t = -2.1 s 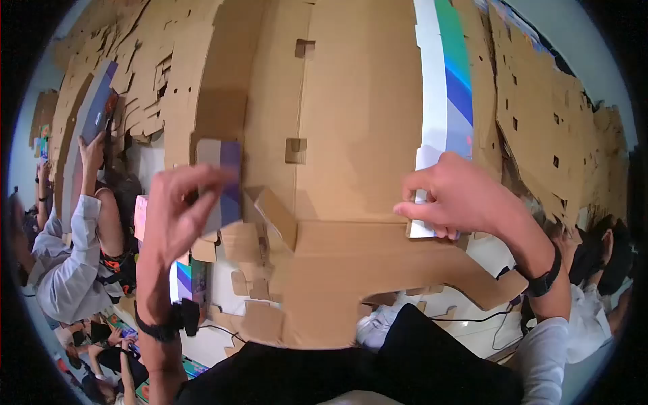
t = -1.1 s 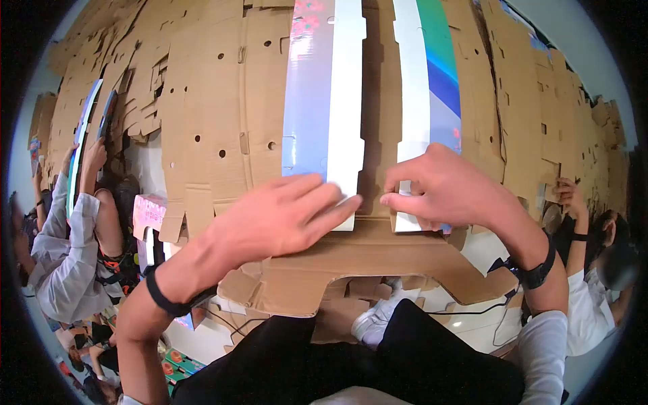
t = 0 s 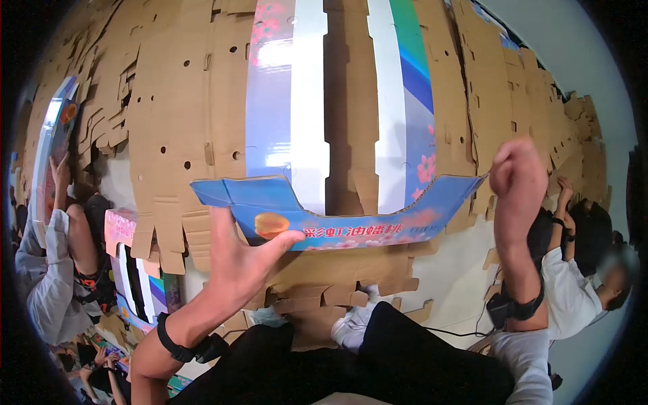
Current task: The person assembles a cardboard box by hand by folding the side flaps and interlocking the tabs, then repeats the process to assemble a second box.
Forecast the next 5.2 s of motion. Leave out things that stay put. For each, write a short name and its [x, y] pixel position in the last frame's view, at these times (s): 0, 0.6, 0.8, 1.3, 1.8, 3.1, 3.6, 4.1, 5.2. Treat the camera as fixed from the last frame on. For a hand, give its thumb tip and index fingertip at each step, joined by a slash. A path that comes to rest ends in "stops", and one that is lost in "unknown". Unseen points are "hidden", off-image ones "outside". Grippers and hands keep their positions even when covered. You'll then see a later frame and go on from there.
colorful printed peach box: [342, 132] [345, 141] [345, 139] [344, 144] [340, 133] [323, 180] [318, 181] [322, 185] [305, 191]
left hand: [295, 234]/[255, 190] [284, 217]/[248, 173] [261, 191]/[242, 167] [255, 170]/[245, 158] [257, 152]/[243, 131] [230, 171]/[231, 89] [229, 175]/[236, 96] [228, 176]/[238, 103] [217, 164]/[229, 100]
right hand: [500, 151]/[490, 156] [434, 177]/[435, 149] [435, 179]/[440, 153] [427, 172]/[433, 148] [414, 175]/[414, 153] [291, 253]/[293, 228] [414, 140]/[431, 90] [407, 126]/[393, 98] [383, 233]/[402, 221]

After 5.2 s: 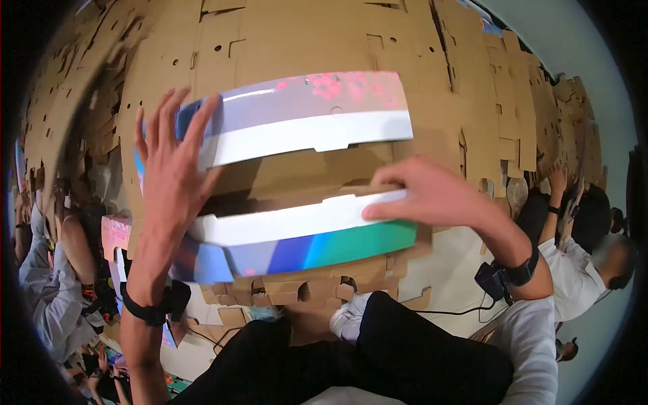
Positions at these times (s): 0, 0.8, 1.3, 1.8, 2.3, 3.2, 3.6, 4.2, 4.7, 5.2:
colorful printed peach box: [289, 177] [302, 85] [333, 87] [317, 101] [315, 120] [300, 116] [290, 98] [288, 75] [335, 108] [328, 191]
left hand: [204, 159]/[211, 95] [196, 135]/[191, 113] [210, 165]/[219, 156] [225, 169]/[235, 154] [225, 205]/[229, 162] [218, 208]/[218, 166] [236, 188]/[217, 167] [220, 116]/[187, 89] [253, 102]/[233, 39] [263, 150]/[248, 86]
right hand: [368, 213]/[386, 201] [288, 160]/[287, 156] [419, 140]/[436, 114] [399, 176]/[408, 147] [402, 188]/[391, 149] [404, 179]/[394, 159] [379, 175]/[396, 158] [356, 109]/[370, 110] [367, 343]/[331, 324] [375, 160]/[343, 96]

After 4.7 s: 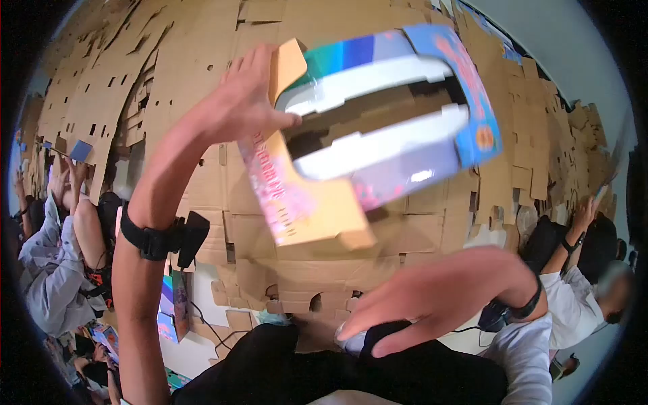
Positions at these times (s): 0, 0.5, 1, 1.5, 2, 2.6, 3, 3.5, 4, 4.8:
colorful printed peach box: [364, 132] [353, 210] [345, 228] [350, 227] [348, 231] [351, 139] [357, 137] [361, 136] [362, 142] [359, 145]
left hand: [289, 119]/[273, 55] [297, 166]/[288, 105] [312, 187]/[304, 138] [325, 191]/[312, 133] [336, 183]/[319, 125] [296, 224]/[320, 182] [314, 204]/[313, 182] [327, 221]/[314, 198] [348, 206]/[373, 149] [363, 165]/[335, 177]
right hand: [379, 350]/[347, 331] [397, 184]/[375, 123] [377, 209]/[362, 151] [374, 210]/[362, 148] [379, 205]/[362, 145] [410, 105]/[393, 61] [405, 110]/[392, 62] [404, 119]/[393, 65] [388, 106]/[383, 55] [349, 98]/[334, 51]

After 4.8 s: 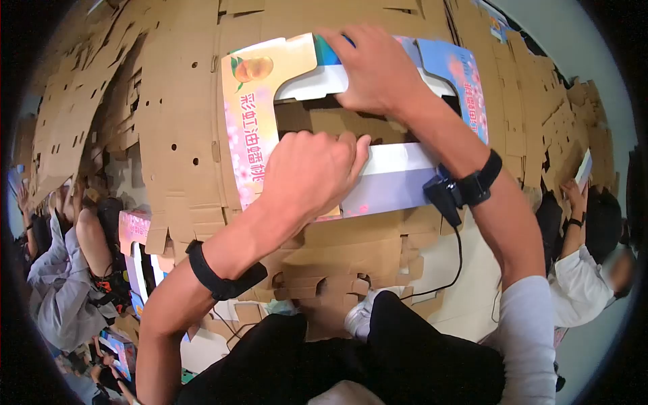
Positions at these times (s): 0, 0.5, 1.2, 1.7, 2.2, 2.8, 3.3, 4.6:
colorful printed peach box: [354, 127] [351, 128] [357, 127] [350, 132] [360, 131] [445, 94] [474, 317] hidden
flat die-cut cardboard box blank: [506, 116] [506, 116] [506, 116] [506, 116] [506, 116] [506, 116] [506, 116] [523, 68]
left hand: [359, 147]/[331, 161] [282, 92]/[298, 34] [297, 92]/[310, 50] [348, 149]/[334, 141] [361, 153]/[349, 133] [325, 128]/[351, 106] [291, 160]/[312, 127] [308, 162]/[325, 129]
right hand: [341, 79]/[321, 33] [357, 85]/[345, 27] [442, 102]/[426, 45] [390, 192]/[397, 154] [379, 164]/[406, 164] [473, 116]/[460, 102] [497, 268]/[500, 271] [548, 75]/[529, 88]

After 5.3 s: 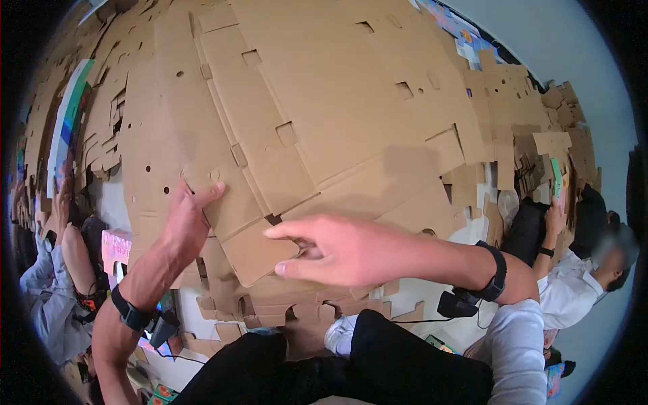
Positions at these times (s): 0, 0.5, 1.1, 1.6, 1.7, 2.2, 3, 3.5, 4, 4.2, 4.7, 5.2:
flat die-cut cardboard box blank: [324, 122] [285, 135] [294, 141] [292, 139] [292, 139] [292, 139] hidden hidden hidden hidden hidden hidden
flat die-cut cardboard box blank: [491, 116] [491, 116] [484, 117] [482, 94] [499, 91] [447, 158] [325, 133] [267, 132] [278, 136] stops
flat die-cut cardboard box blank: hidden hidden hidden hidden hidden hidden hidden hidden [448, 72] [453, 87] [470, 93] [413, 129]
left hand: [223, 184]/[215, 167] [135, 164]/[127, 148] [156, 187]/[150, 165] [157, 187]/[149, 164] [156, 188]/[147, 166] [199, 109]/[248, 128] [137, 163]/[146, 149] [141, 182]/[143, 169] [142, 167]/[140, 155] [145, 177]/[145, 168] [145, 179]/[138, 174] [153, 170]/[135, 157]
right hand: [281, 268]/[274, 230] [457, 166]/[455, 173] [450, 163]/[444, 167] [538, 126]/[543, 147] [571, 115]/[576, 139] [361, 252]/[359, 307] outside/[342, 392] [384, 243]/[383, 218] [429, 123]/[437, 114] [432, 135]/[444, 132] [489, 119]/[485, 118] [426, 310]/[384, 130]

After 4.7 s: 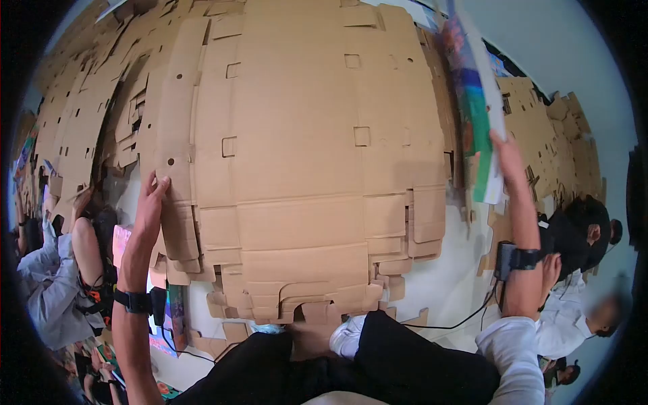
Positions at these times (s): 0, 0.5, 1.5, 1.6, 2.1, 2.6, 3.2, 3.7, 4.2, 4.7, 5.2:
flat die-cut cardboard box blank: [474, 106] [419, 136] [374, 124] [364, 115] [310, 130] [308, 137] [312, 160] [311, 147] stops
left hand: [165, 176]/[157, 171] [175, 168]/[156, 154] [251, 142]/[251, 145] [221, 121]/[217, 122] [165, 154]/[163, 151] [215, 213]/[214, 190] [249, 223]/[233, 171] [258, 239]/[249, 213] [262, 235]/[244, 216] [252, 218]/[250, 189] [263, 236]/[259, 210]
right hand: [491, 131]/[488, 130] [432, 262]/[397, 137] [474, 139]/[487, 157] [484, 127]/[494, 147] [411, 157]/[416, 162] [383, 209]/[390, 163] [374, 213]/[387, 200] [441, 195]/[447, 200] [475, 205]/[468, 178] [450, 186]/[448, 172] [390, 207]/[408, 195]

